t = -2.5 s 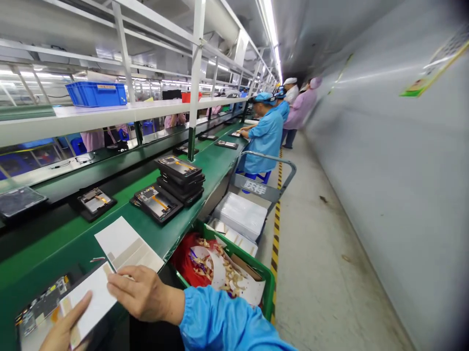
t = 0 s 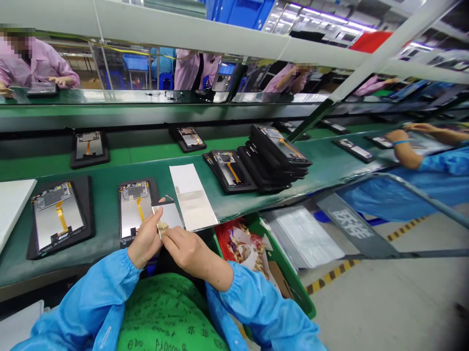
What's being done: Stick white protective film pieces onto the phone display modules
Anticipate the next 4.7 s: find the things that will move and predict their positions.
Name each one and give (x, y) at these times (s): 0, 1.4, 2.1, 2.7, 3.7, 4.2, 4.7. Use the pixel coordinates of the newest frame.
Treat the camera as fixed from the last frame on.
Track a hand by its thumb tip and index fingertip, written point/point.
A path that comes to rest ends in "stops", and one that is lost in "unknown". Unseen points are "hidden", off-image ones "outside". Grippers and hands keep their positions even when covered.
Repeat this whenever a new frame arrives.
silver-white rectangular piece with adhesive strips: (169, 219) (108, 239) (135, 213) (138, 211) stops
right hand: (166, 244)/(161, 244) (144, 234)/(140, 215) (152, 187)/(150, 190) (150, 223)/(145, 211) (150, 222)/(143, 213) (150, 222)/(143, 213) (160, 220)/(156, 209)

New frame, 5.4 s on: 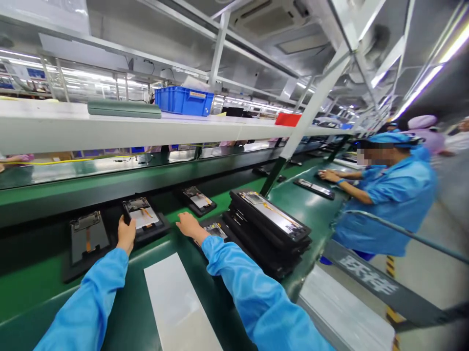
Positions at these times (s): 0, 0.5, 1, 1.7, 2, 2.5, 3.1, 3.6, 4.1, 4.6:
silver-white rectangular piece with adhesive strips: (144, 217) (147, 227) stops
display module on black foam pad: (142, 214) (145, 225) stops
display module on black foam pad: (88, 237) (94, 234) (87, 275) outside stops
small translucent tape strip: hidden hidden hidden hidden hidden (157, 318) (156, 326) outside outside outside
left hand: (134, 218)/(126, 213) (89, 237)/(75, 240) (68, 306)/(45, 285) outside outside outside outside outside outside outside
right hand: (178, 222)/(178, 217) (115, 243)/(122, 239) (109, 300)/(120, 273) (160, 342)/(154, 330) (159, 314)/(154, 306) (159, 319)/(152, 310) (159, 312)/(155, 312) outside outside outside

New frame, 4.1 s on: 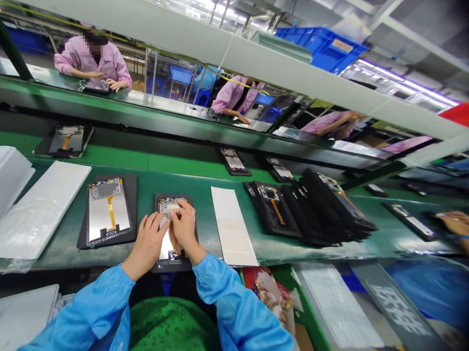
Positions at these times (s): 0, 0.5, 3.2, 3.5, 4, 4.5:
silver-white rectangular piece with adhesive strips: hidden hidden outside (185, 235) (213, 242) (217, 245)
tan adhesive backing strip: hidden hidden (21, 212) (200, 226) (227, 240) (229, 241)
tan adhesive backing strip: hidden hidden outside (171, 249) (199, 242) (203, 246)
left hand: (157, 233)/(169, 221) (159, 232)/(170, 219) outside (177, 224)/(175, 222) (212, 238)/(208, 229) (223, 248)/(220, 236)
right hand: (173, 213)/(171, 216) (173, 213)/(171, 216) (168, 254)/(160, 242) (200, 259)/(190, 253) (239, 265)/(229, 260) (236, 260)/(235, 264)

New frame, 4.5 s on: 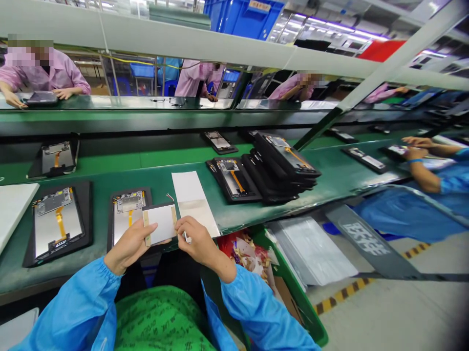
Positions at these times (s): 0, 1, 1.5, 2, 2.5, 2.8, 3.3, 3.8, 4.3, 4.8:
silver-white rectangular piece with adhesive strips: (160, 224) (158, 230) (158, 224) (169, 234) (184, 240) (156, 246) (81, 268) (122, 234) (130, 226) (131, 226)
tan adhesive backing strip: (174, 217) (215, 202) hidden hidden hidden hidden hidden hidden hidden hidden
tan adhesive backing strip: (147, 228) (143, 234) (149, 230) (167, 226) hidden hidden hidden hidden hidden hidden
left hand: (161, 225)/(166, 215) (155, 227)/(160, 215) (151, 215)/(157, 215) (163, 227)/(173, 218) (174, 228)/(193, 225) (148, 252)/(142, 231) (74, 262)/(71, 247) (113, 230)/(113, 223) (122, 225)/(116, 219) (124, 227)/(116, 219)
right hand: (182, 232)/(179, 236) (215, 207)/(215, 209) (157, 245)/(152, 247) (184, 224)/(182, 226) (216, 255)/(217, 238) (162, 247)/(155, 233) (130, 235)/(133, 237) (141, 204)/(138, 205) (143, 206)/(142, 207) (140, 203)/(138, 204)

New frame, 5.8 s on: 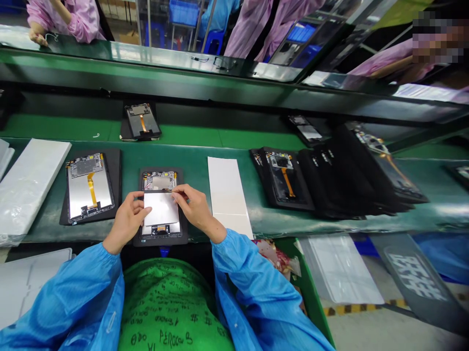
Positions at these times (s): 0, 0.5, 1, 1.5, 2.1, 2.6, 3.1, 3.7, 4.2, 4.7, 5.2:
display module on black foam pad: (160, 204) (160, 204) (160, 204) (160, 202) (199, 160) (234, 111) (247, 119) stops
display module on black foam pad: (141, 120) (141, 120) (141, 120) (141, 120) (141, 120) (175, 116) (175, 123) (165, 204) stops
silver-white rectangular piece with adhesive strips: (160, 208) (161, 209) (159, 210) (159, 211) (205, 163) (237, 110) (248, 122) stops
small translucent tape strip: hidden hidden hidden hidden hidden hidden hidden hidden (231, 196) (231, 196) (246, 201)
left hand: (153, 208)/(145, 197) (154, 209)/(147, 198) (153, 209)/(148, 199) (149, 210)/(137, 194) (185, 162)/(172, 151) (164, 125)/(154, 125) (161, 126)/(151, 124) (152, 209)/(149, 192) (223, 228)/(231, 218) stops
right hand: (174, 194)/(171, 195) (173, 196)/(169, 195) (167, 219)/(161, 200) (170, 216)/(168, 201) (209, 164)/(215, 153) (232, 118)/(237, 114) (186, 143)/(186, 145) (209, 213)/(207, 208) (244, 199)/(241, 196) (244, 202)/(241, 195) (260, 198)/(255, 198)

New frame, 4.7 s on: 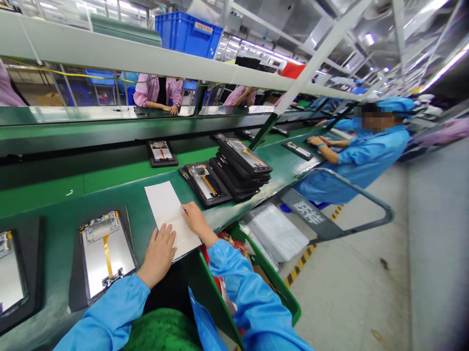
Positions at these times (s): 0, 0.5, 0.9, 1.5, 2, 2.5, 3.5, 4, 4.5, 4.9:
silver-white rectangular piece with adhesive strips: hidden hidden hidden hidden hidden hidden hidden hidden outside (87, 289)
small translucent tape strip: (174, 214) (182, 212) (103, 229) (101, 234) (103, 231) (102, 231) hidden hidden hidden hidden
left hand: (173, 246)/(176, 233) (174, 246)/(177, 232) (138, 275)/(144, 258) (85, 266)/(98, 245) (88, 260)/(101, 239) (92, 253)/(100, 237) outside unknown
right hand: (184, 213)/(180, 209) (190, 205)/(188, 207) (112, 231)/(115, 232) (99, 235)/(99, 237) stops

